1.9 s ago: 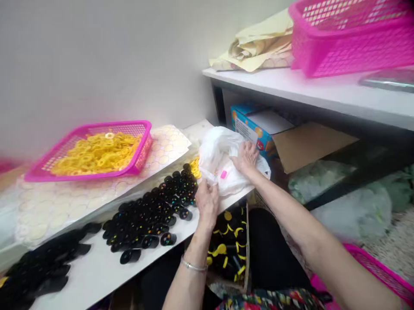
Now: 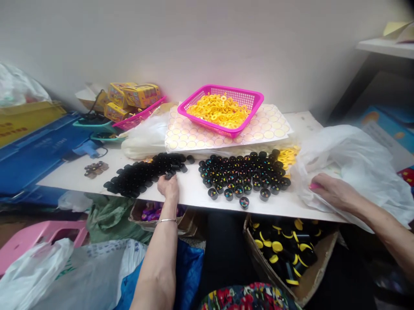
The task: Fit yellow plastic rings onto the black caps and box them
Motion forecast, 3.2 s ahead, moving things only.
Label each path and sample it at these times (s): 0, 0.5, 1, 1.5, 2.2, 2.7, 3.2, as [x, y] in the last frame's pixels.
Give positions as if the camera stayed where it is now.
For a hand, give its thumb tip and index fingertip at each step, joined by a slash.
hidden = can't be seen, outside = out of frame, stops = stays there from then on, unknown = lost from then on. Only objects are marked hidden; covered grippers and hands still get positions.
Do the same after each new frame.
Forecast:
small pink scoop: [314, 186] [336, 171] [328, 180] [322, 180] [313, 181] stops
black plastic cap: [169, 175] [197, 182] [340, 195] [308, 201] [301, 191] [306, 191] [305, 193]
left hand: [176, 175]/[171, 176] [201, 185]/[197, 175] [333, 208]/[331, 189] [305, 208]/[305, 204] [301, 201]/[304, 190] [310, 200]/[310, 191] [310, 205]/[308, 192]
right hand: [311, 189]/[317, 192] [334, 175]/[331, 172] [335, 182]/[327, 181] [315, 177]/[311, 180] [313, 186]/[309, 184] [311, 187]/[307, 190] [315, 185]/[314, 182]

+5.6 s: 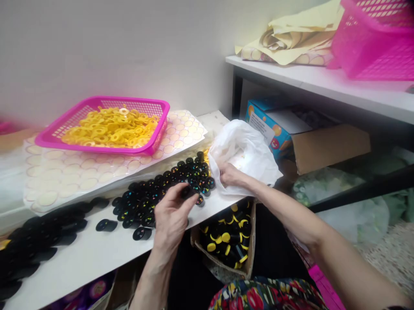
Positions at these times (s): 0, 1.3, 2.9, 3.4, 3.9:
black plastic cap: [186, 191] [224, 180] [116, 231] stops
left hand: [197, 197]/[188, 185] [230, 185]/[229, 177] [77, 239]/[77, 233] [79, 231]/[82, 228] [81, 217]/[69, 212]
right hand: [216, 181]/[214, 180] [231, 175]/[227, 179] [229, 180]/[231, 183] [215, 182]/[214, 183] [216, 179]/[215, 173]

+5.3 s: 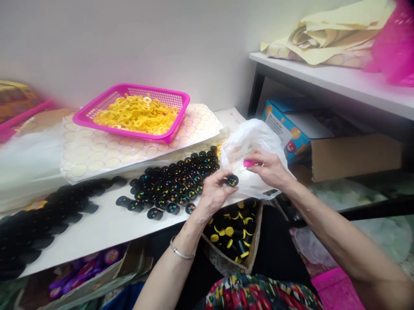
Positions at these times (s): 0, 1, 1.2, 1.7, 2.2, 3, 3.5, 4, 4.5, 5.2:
small pink scoop: [249, 163] [234, 172] [238, 170] [240, 170] [241, 170] [241, 171] [239, 169] [238, 165] hidden hidden
black plastic cap: [232, 180] [220, 185] [226, 182] [228, 183] [172, 205] [122, 189] stops
black plastic cap: hidden hidden hidden hidden hidden hidden hidden [119, 178] [215, 184] [226, 192]
left hand: [239, 188]/[236, 177] [228, 191]/[223, 180] [233, 189]/[230, 180] [235, 189]/[233, 180] [180, 210]/[172, 199] [119, 197]/[119, 191] unknown
right hand: [249, 165]/[244, 165] [231, 177]/[228, 174] [240, 176]/[238, 171] [238, 177]/[232, 182] [239, 172]/[240, 172] [239, 173]/[239, 175] [220, 174]/[220, 173] [237, 172]/[236, 167] [232, 163]/[230, 162] [226, 178]/[223, 178]

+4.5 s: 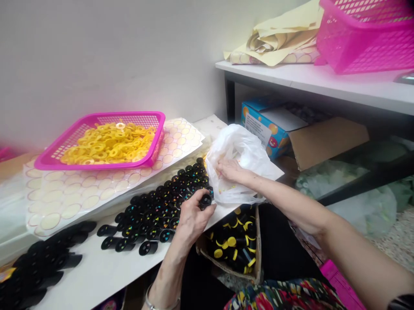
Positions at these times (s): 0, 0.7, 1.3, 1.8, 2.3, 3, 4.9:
small pink scoop: hidden hidden [226, 183] [225, 181] [225, 179] [214, 180] [231, 180]
black plastic cap: [205, 201] [219, 205] [218, 200] [218, 197] [214, 197] [211, 196] hidden
left hand: [215, 205]/[213, 197] [226, 210]/[226, 202] [223, 206]/[223, 196] [226, 201]/[224, 196] [224, 201]/[218, 191] [221, 199]/[214, 192] unknown
right hand: [221, 173]/[218, 172] [217, 190]/[214, 190] [227, 189]/[223, 184] [224, 192]/[222, 196] [226, 179]/[221, 179] [214, 183]/[213, 183] [229, 186]/[231, 182]

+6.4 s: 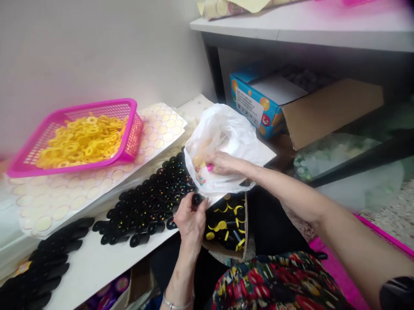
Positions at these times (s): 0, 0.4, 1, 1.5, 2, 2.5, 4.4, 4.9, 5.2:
white plastic bag of beads: [223, 146] [223, 146] [223, 146] [223, 146] [223, 146] [223, 146] [218, 156] [211, 129] [193, 105]
small pink scoop: hidden hidden hidden [199, 169] [204, 186] hidden [215, 173] hidden hidden
black plastic cap: [197, 200] [201, 198] [204, 198] [204, 197] [205, 198] [206, 199] hidden hidden hidden
left hand: [205, 199]/[196, 193] [207, 196]/[199, 192] [211, 199]/[207, 195] [209, 198]/[207, 194] [211, 200]/[207, 194] [212, 202]/[210, 200] [162, 195]/[158, 194] [189, 140]/[192, 139] [191, 110]/[190, 109]

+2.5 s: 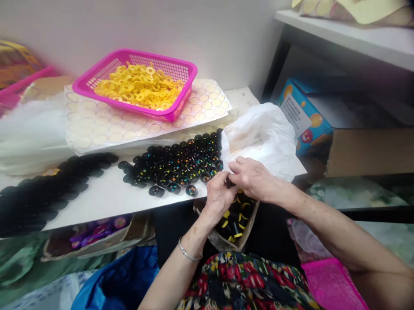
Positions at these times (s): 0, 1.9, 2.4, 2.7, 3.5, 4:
white plastic bag of beads: [262, 144] [253, 148] [272, 119] [262, 89] [247, 100] [257, 107]
left hand: [235, 186]/[234, 183] [200, 159]/[193, 157] [244, 121]/[245, 121] [274, 92]/[269, 91] [204, 207]/[206, 200] [195, 197]/[185, 190]
right hand: [238, 180]/[237, 184] [278, 146]/[278, 140] [283, 110]/[282, 101] [275, 76]/[265, 72] [251, 104]/[256, 90] [222, 145]/[220, 132]

